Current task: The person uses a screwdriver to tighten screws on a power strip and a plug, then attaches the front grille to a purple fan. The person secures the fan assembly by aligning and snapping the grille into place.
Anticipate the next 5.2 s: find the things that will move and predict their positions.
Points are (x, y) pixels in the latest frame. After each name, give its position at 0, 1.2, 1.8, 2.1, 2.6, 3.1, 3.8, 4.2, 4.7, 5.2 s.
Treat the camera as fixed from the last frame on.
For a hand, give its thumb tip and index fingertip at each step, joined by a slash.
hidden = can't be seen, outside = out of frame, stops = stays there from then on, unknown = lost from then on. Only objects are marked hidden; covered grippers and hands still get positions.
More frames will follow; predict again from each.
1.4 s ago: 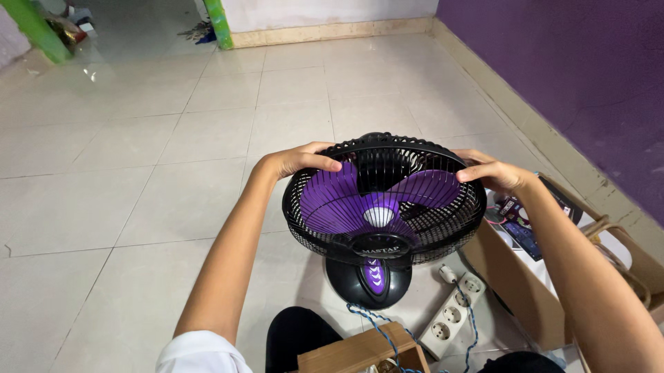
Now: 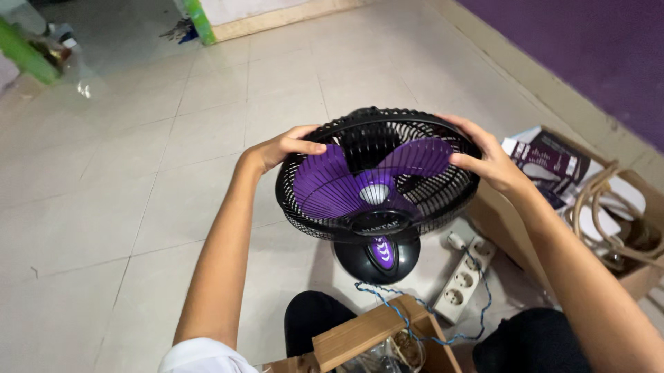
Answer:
black table fan with purple blades: (375, 194) (388, 195) (386, 197) (388, 198) (393, 195) (392, 198) (386, 193) (377, 194) (375, 192) (368, 190)
left hand: (324, 150)/(339, 137) (338, 153)/(351, 138) (336, 158)/(350, 142) (338, 156)/(349, 138) (387, 167)/(382, 112) (396, 180)/(393, 142) (340, 198)/(314, 129) (312, 195)/(294, 153) (305, 191)/(291, 148) (271, 194)/(285, 162)
right hand: (448, 161)/(439, 120) (451, 155)/(434, 111) (455, 157)/(423, 114) (455, 155)/(423, 114) (442, 184)/(426, 118) (441, 185)/(425, 132) (523, 175)/(474, 160) (496, 180)/(459, 173) (490, 181)/(463, 170) (505, 160)/(484, 156)

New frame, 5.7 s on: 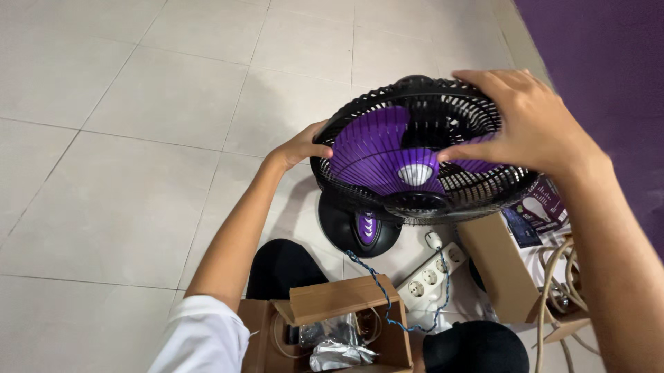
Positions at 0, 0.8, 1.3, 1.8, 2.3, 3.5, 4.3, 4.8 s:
left hand: (331, 158)/(343, 120) (325, 173)/(350, 126) (331, 171)/(357, 123) (389, 134)/(396, 103) (392, 140)/(394, 115) (344, 163)/(351, 111) (296, 134)/(330, 129) (296, 131)/(328, 132)
right hand: (437, 168)/(459, 75) (387, 154)/(384, 99) (415, 145)/(412, 82) (438, 135)/(427, 96) (435, 139)/(422, 105) (460, 167)/(468, 90) (539, 171)/(505, 159) (545, 172)/(512, 157)

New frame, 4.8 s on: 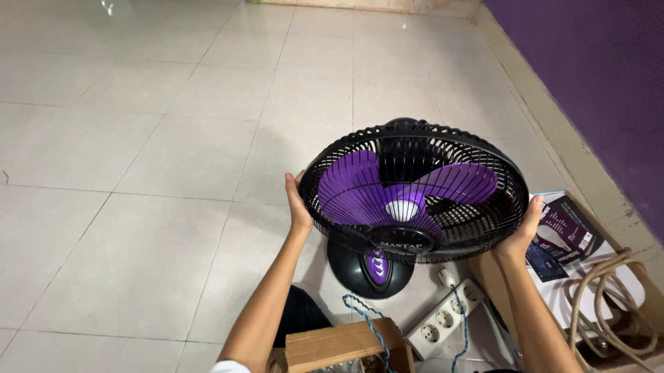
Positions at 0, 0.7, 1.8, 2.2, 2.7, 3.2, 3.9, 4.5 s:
black table fan with purple blades: (402, 209) (404, 206) (396, 208) (394, 211) (394, 214) (399, 208) (408, 243) (410, 249)
left hand: (288, 174)/(320, 173) (299, 215)/(315, 198) (310, 227)/(326, 208) (316, 230)/(331, 209) (313, 231)/(328, 213) (290, 192)/(308, 178) (400, 214)/(400, 140) (403, 218)/(400, 145)
right hand: (541, 200)/(506, 185) (496, 239)/(470, 216) (455, 242)/(440, 226) (451, 244)/(440, 228) (450, 246)/(439, 233) (530, 226)/(502, 208) (448, 218)/(475, 156) (448, 224)/(478, 162)

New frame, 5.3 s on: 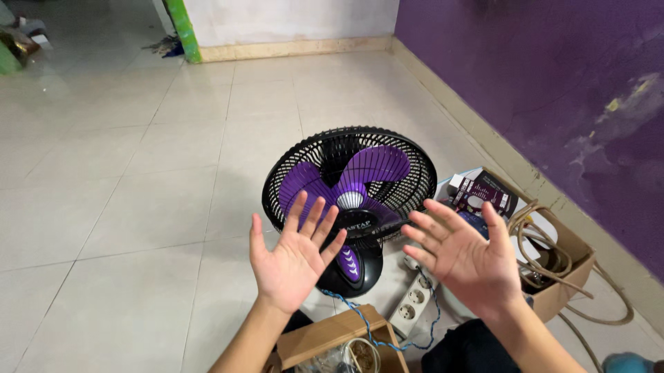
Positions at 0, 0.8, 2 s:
left hand: (254, 213)/(303, 195) (353, 215)/(401, 207) (321, 228)/(344, 211)
right hand: (486, 201)/(422, 202) (334, 312)/(317, 272) (471, 243)/(440, 234)

